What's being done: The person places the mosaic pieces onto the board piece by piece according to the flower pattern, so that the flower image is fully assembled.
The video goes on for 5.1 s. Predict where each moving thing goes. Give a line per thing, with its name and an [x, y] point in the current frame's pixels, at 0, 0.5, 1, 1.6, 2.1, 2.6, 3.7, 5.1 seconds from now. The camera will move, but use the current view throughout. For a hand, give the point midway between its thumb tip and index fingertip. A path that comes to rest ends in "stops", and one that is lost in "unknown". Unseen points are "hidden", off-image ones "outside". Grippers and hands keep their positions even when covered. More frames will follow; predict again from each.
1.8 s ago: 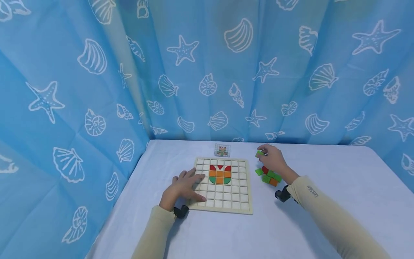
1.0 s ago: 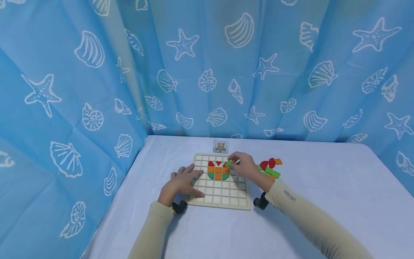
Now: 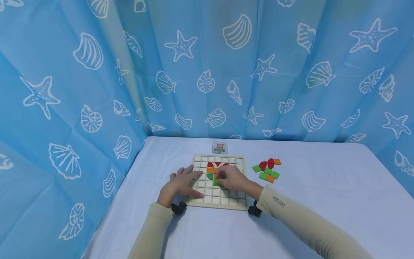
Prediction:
right hand: [218, 179] [219, 183] [219, 183] [223, 179] [229, 176] [249, 163] [271, 157] [263, 165]

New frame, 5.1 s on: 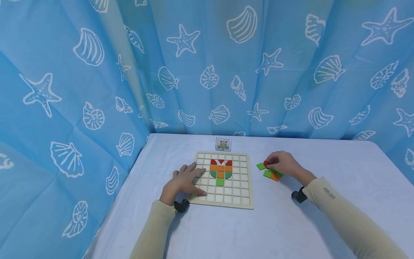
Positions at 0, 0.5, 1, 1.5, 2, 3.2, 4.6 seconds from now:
red quarter-circle tile: [267, 163] [267, 164] [266, 163] [264, 155] [250, 162] [229, 167] [213, 179]
right hand: [267, 163] [265, 164] [264, 164] [262, 156] [248, 163] [231, 163] [214, 175]

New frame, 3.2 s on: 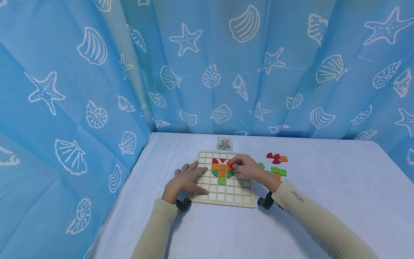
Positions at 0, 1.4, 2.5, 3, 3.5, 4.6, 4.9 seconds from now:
red quarter-circle tile: [231, 166] [215, 178] [214, 181] stops
right hand: [233, 163] [216, 174] [215, 178] [215, 175] [225, 170] [255, 160] [259, 160]

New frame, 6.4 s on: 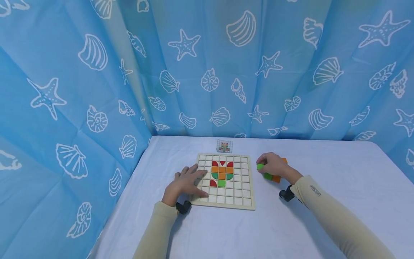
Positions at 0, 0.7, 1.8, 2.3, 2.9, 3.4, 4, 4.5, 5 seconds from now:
green square tile: [260, 167] [260, 161] [244, 163] [229, 170] [210, 176] [206, 180] stops
right hand: [258, 166] [257, 161] [241, 162] [229, 166] [212, 172] [209, 177] [209, 179] [217, 170] [236, 167]

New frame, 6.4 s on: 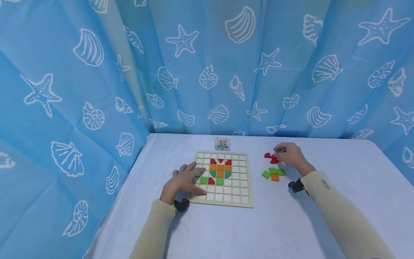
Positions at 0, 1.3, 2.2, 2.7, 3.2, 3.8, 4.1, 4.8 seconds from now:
red quarter-circle tile: [274, 156] [266, 150] [252, 156] [235, 165] [228, 177] [228, 180] stops
right hand: [274, 152] [265, 151] [251, 156] [236, 165] [230, 174] [230, 178] stops

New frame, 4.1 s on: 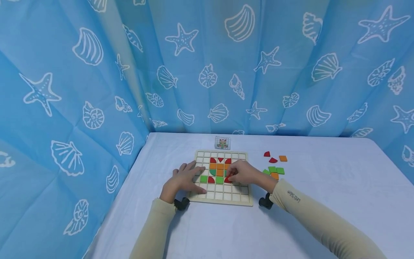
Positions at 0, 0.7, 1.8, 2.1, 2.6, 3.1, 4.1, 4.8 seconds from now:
right hand: [229, 177] [229, 178] [235, 173] [244, 169] [261, 158] [277, 162] [280, 170] [280, 169]

